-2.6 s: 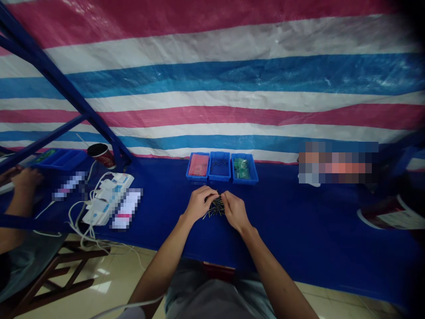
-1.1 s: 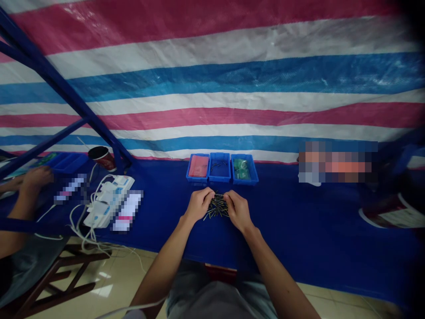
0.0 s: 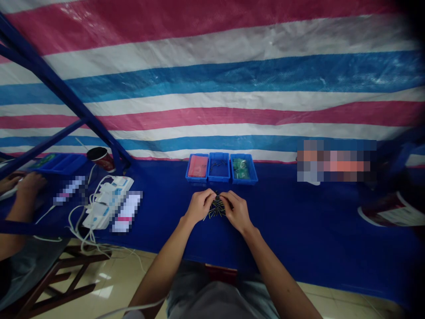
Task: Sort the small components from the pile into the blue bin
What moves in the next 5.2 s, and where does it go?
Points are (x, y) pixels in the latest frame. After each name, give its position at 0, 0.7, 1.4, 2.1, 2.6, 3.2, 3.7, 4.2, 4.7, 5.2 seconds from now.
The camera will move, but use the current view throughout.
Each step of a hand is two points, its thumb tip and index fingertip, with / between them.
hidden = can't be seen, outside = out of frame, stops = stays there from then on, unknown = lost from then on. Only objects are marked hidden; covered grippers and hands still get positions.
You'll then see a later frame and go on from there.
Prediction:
small thin dark pin component: (217, 195) (218, 196) (219, 196) (221, 196) (219, 195) (221, 196) (223, 196) (231, 180) hidden hidden
left hand: (215, 195)/(215, 201) (217, 196)/(217, 202) (217, 196)/(219, 203) (218, 199)/(224, 200) (216, 196)/(219, 200) (219, 199)/(223, 201) (220, 198)/(223, 200) (207, 189)/(209, 191) stops
right hand: (223, 197)/(218, 197) (222, 198)/(217, 199) (221, 199)/(218, 202) (223, 196)/(225, 208) (221, 199)/(218, 198) (223, 196)/(225, 207) (226, 193)/(231, 207) (235, 182)/(233, 182) (231, 192)/(231, 195) (233, 208)/(231, 204)

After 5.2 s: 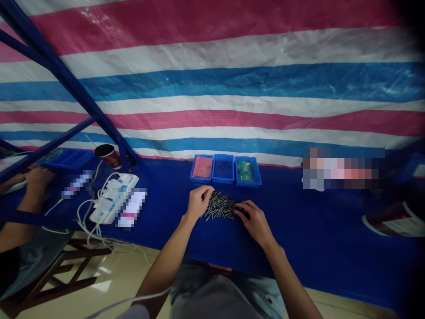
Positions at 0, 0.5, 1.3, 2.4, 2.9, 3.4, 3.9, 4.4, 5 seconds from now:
small thin dark pin component: (234, 209) (234, 207) (222, 197) (212, 233) (226, 204) (225, 197) stops
left hand: (213, 190)/(215, 192) (213, 190)/(215, 192) (221, 198)/(224, 197) (218, 194)/(220, 196) (217, 193)/(220, 196) (222, 198)/(223, 196) (223, 199)/(223, 201) stops
right hand: (236, 209)/(234, 206) (236, 209)/(235, 207) (226, 200)/(223, 199) (221, 232)/(219, 237) (230, 207)/(228, 210) (230, 200)/(228, 201) (227, 201)/(223, 199) (229, 199)/(225, 202) (230, 197)/(231, 206)

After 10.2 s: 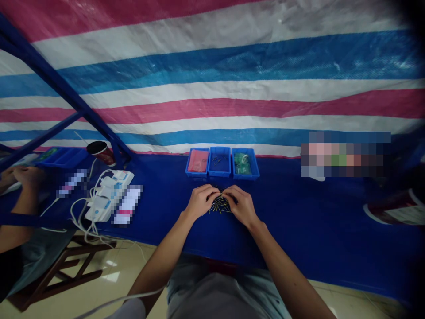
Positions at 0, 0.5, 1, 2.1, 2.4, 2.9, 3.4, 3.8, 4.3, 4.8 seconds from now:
small thin dark pin component: (220, 193) (220, 193) (221, 193) (222, 193) (222, 193) (222, 192) (222, 192) (222, 193) (228, 190) (227, 185)
left hand: (219, 194)/(221, 194) (219, 193)/(222, 195) (219, 194)/(222, 195) (221, 194)/(222, 195) (221, 194)/(222, 195) (221, 194)/(222, 195) (219, 193)/(221, 194) (219, 193)/(220, 194) (214, 188)/(216, 191) (211, 186)/(211, 188)
right hand: (225, 194)/(222, 196) (224, 194)/(221, 196) (224, 194)/(220, 196) (224, 192)/(229, 202) (225, 192)/(231, 202) (225, 191)/(232, 202) (226, 191)/(233, 201) (226, 191)/(233, 202) (231, 189)/(237, 200) (232, 187)/(230, 188)

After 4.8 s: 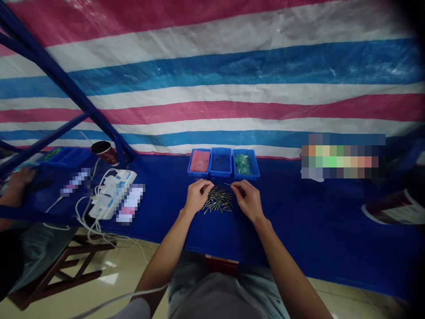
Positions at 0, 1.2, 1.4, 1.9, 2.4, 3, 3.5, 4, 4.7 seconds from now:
right hand: (233, 186)/(231, 187) (218, 189)/(219, 190) (218, 190)/(219, 190) (222, 188)/(222, 189) stops

